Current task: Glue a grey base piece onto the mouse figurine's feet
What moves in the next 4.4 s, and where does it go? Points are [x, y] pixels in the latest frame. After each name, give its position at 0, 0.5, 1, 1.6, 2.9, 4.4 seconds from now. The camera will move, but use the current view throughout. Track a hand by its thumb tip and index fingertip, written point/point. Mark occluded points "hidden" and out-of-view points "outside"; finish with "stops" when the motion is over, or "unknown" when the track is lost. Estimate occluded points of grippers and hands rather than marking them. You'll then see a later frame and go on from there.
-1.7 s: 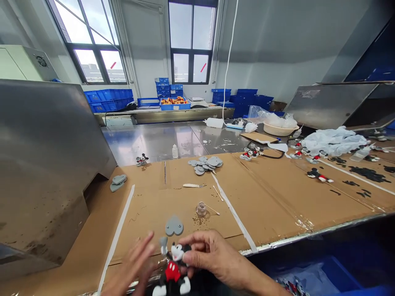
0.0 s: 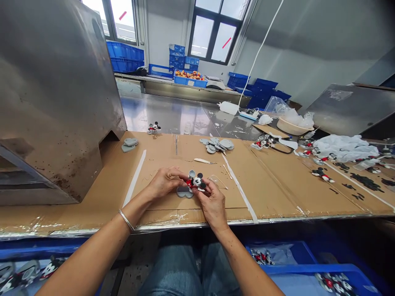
left hand: [189, 183]/[190, 180] [183, 180]/[187, 179] [186, 185]/[187, 186] [186, 188]/[186, 184] [185, 190]/[185, 191] [186, 190]/[179, 194]

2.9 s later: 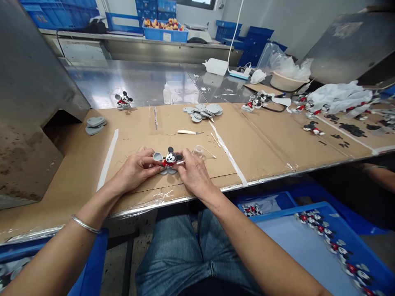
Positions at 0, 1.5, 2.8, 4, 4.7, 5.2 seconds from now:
left hand: [165, 167]/[167, 168] [167, 167]/[160, 172] [167, 171]/[160, 173] [168, 171]/[163, 172] [168, 170]/[161, 172] [165, 169]/[167, 171]

